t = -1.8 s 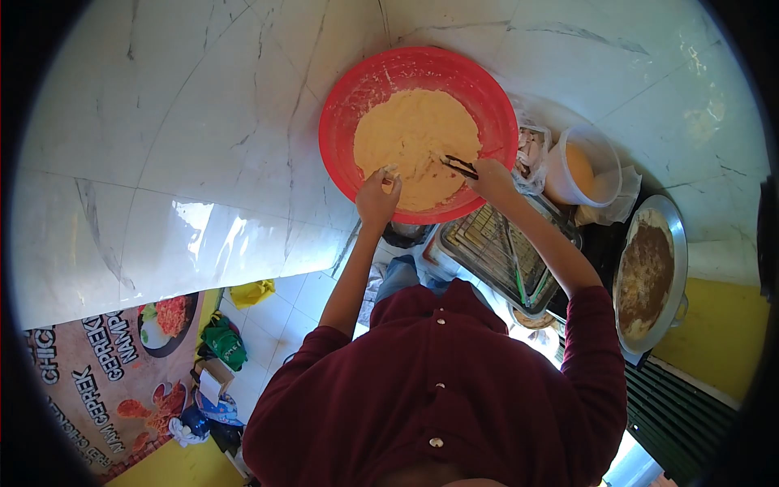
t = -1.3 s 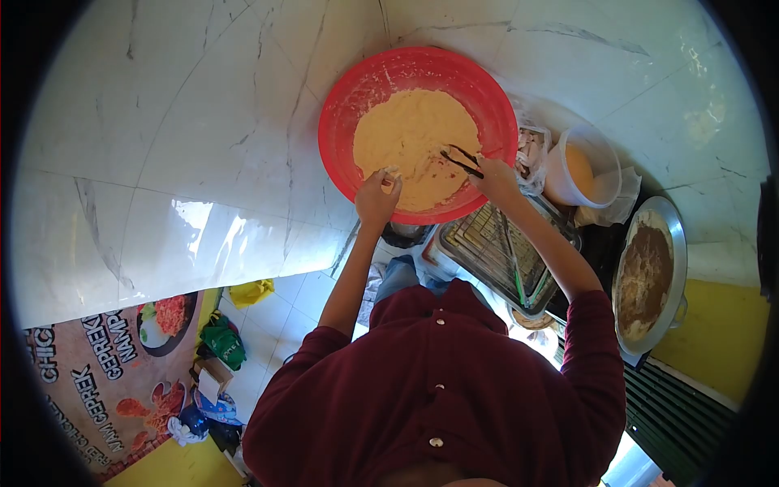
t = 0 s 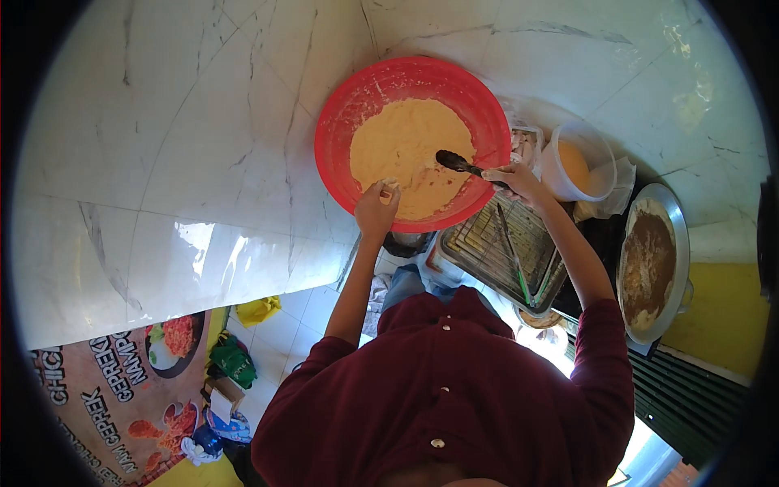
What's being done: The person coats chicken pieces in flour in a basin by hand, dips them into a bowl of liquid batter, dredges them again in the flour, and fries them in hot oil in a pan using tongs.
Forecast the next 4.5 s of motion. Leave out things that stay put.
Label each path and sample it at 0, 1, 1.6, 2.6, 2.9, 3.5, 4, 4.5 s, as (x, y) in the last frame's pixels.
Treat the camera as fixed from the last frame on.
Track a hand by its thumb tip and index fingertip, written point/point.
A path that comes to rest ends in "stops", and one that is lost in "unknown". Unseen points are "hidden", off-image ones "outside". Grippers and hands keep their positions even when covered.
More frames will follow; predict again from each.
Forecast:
black tongs: (467, 167) (504, 189) (474, 179) (479, 176) (482, 180) (598, 178) (579, 171) (595, 173)
floured chicken strip: hidden (471, 141) (443, 168) (439, 167) (438, 167) (594, 135) stops
right hand: (488, 174)/(489, 183) (529, 205)/(515, 206) (486, 185)/(493, 184) (495, 182)/(502, 172) (508, 185)/(508, 191) (607, 200)/(600, 204) (581, 175)/(588, 182) (603, 196)/(595, 199)

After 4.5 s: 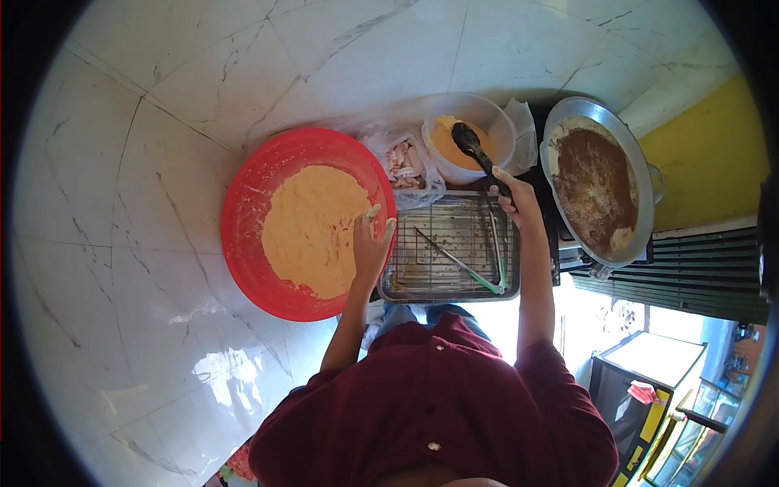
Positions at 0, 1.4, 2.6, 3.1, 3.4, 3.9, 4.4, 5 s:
black tongs: (477, 152) (493, 175) (336, 203) (309, 205) (328, 247) (332, 262) (354, 239) (347, 241)
floured chicken strip: (446, 125) (467, 124) (304, 184) (299, 206) stops
right hand: (498, 171)/(494, 176) (508, 199)/(501, 200) (360, 204)/(361, 210) (319, 214)/(329, 200) (340, 254)/(349, 239) (341, 264)/(352, 251) (367, 246)/(370, 232) (361, 247)/(366, 238)

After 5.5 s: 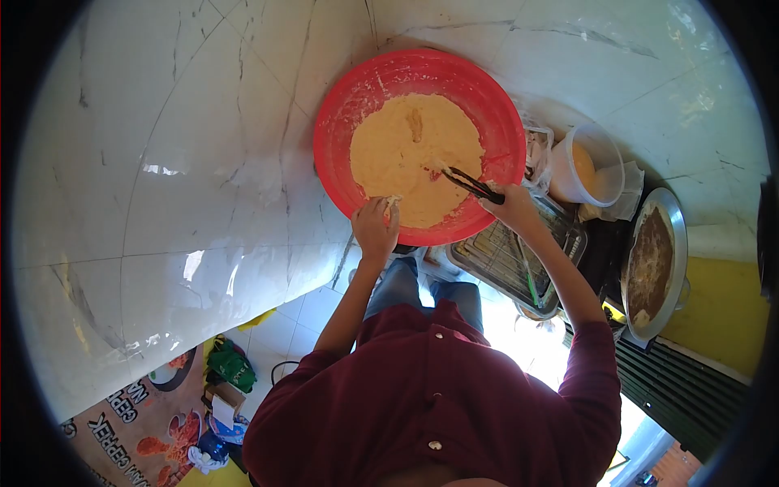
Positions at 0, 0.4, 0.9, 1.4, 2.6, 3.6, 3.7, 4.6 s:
black tongs: (472, 185) (487, 198) (504, 210) (506, 208) (614, 193) (606, 175) (606, 179) (583, 172)
floured chicken strip: (435, 164) (446, 164) (473, 163) (485, 156) (619, 156) (604, 145) (609, 147) hidden
left hand: (393, 206)/(390, 201) (394, 204)/(395, 201) (394, 204)/(394, 201) (395, 205)/(397, 201) (527, 188)/(518, 174) (534, 189)/(524, 171) stops
right hand: (485, 202)/(491, 195) (515, 221)/(510, 220) (526, 233)/(517, 235) (529, 232)/(522, 238) (619, 219)/(613, 216) (614, 192)/(607, 196) (613, 199)/(605, 198) (590, 173)/(598, 170)

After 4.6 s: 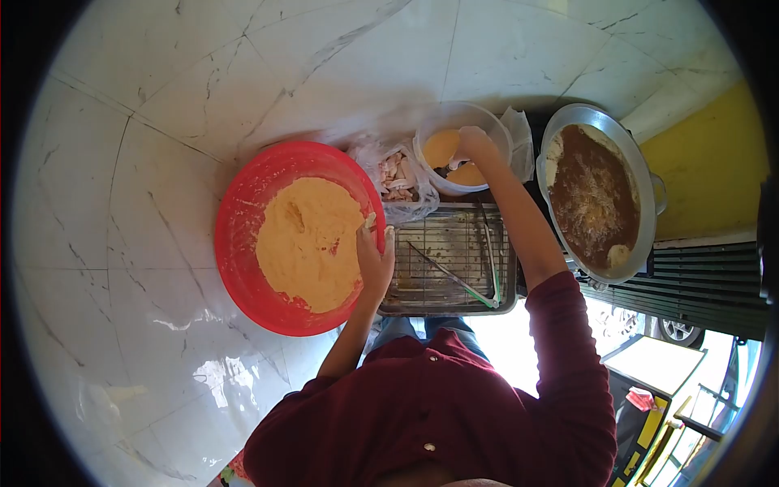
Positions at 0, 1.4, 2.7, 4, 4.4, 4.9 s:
black tongs: (448, 168) (466, 169) (479, 180) (391, 184) (460, 163) (484, 161)
floured chicken strip: hidden (452, 138) (447, 152) (298, 254) stops
left hand: (391, 231)/(373, 217) (390, 230)/(374, 217) (384, 240)/(361, 223) (317, 270)/(306, 259) (411, 225)/(398, 199) (368, 240)/(357, 227)
right hand: (455, 164)/(465, 152) (483, 186)/(480, 193) (490, 209)/(485, 205) (384, 221)/(396, 221) (469, 174)/(492, 163) (413, 170)/(423, 157)

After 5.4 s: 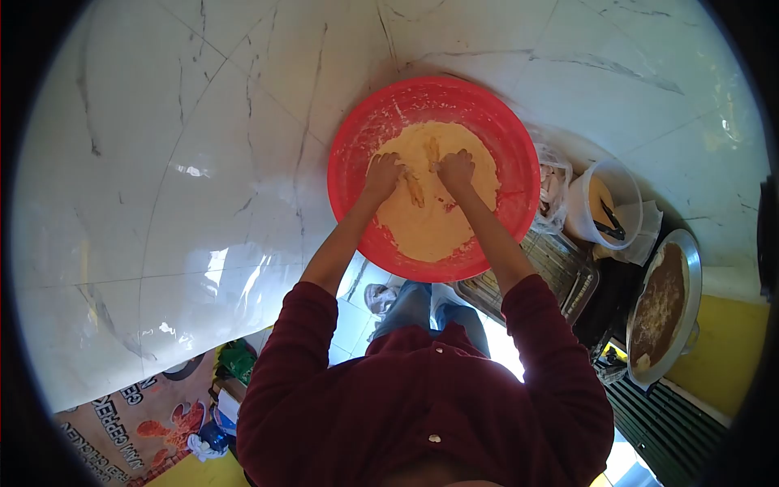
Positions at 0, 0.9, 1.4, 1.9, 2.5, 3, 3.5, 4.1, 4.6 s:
left hand: (397, 179)/(402, 169) (394, 183)/(390, 174) (407, 204)/(395, 198) (396, 192)/(391, 185) (421, 206)/(412, 203) (401, 192)/(389, 189) (401, 202)/(396, 194) (399, 202)/(390, 201) (406, 202)/(396, 191)
right hand: (435, 167)/(446, 161) (468, 168)/(471, 166) (457, 204)/(456, 204) (459, 189)/(458, 182) (445, 223)/(447, 217) (460, 193)/(461, 188) (471, 197)/(473, 192) (464, 203)/(468, 199) (470, 200)/(477, 193)

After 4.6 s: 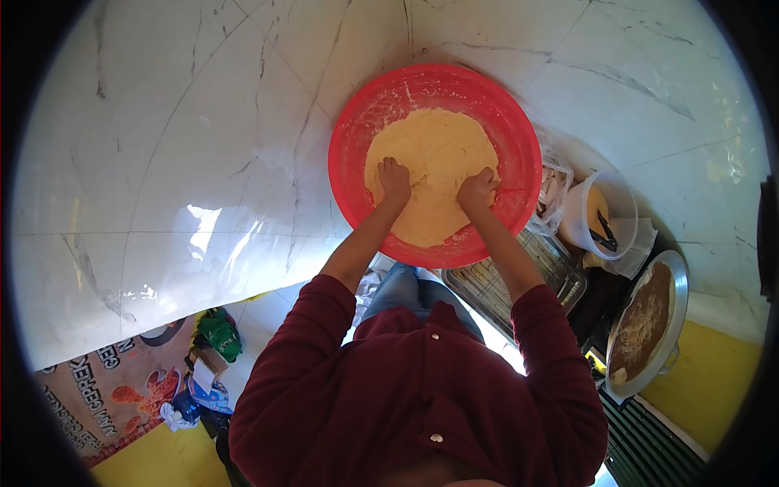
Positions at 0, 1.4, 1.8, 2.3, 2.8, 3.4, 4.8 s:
left hand: (405, 185)/(395, 173) (402, 138)/(405, 132) (409, 185)/(404, 179) (406, 193)/(389, 184) (423, 220)/(414, 201) (403, 194)/(391, 186) (406, 177)/(390, 175)
right hand: (469, 191)/(476, 185) (466, 143)/(477, 138) (448, 184)/(452, 177) (472, 199)/(476, 196) (449, 215)/(453, 211) (447, 194)/(456, 184) (466, 177)/(476, 175)

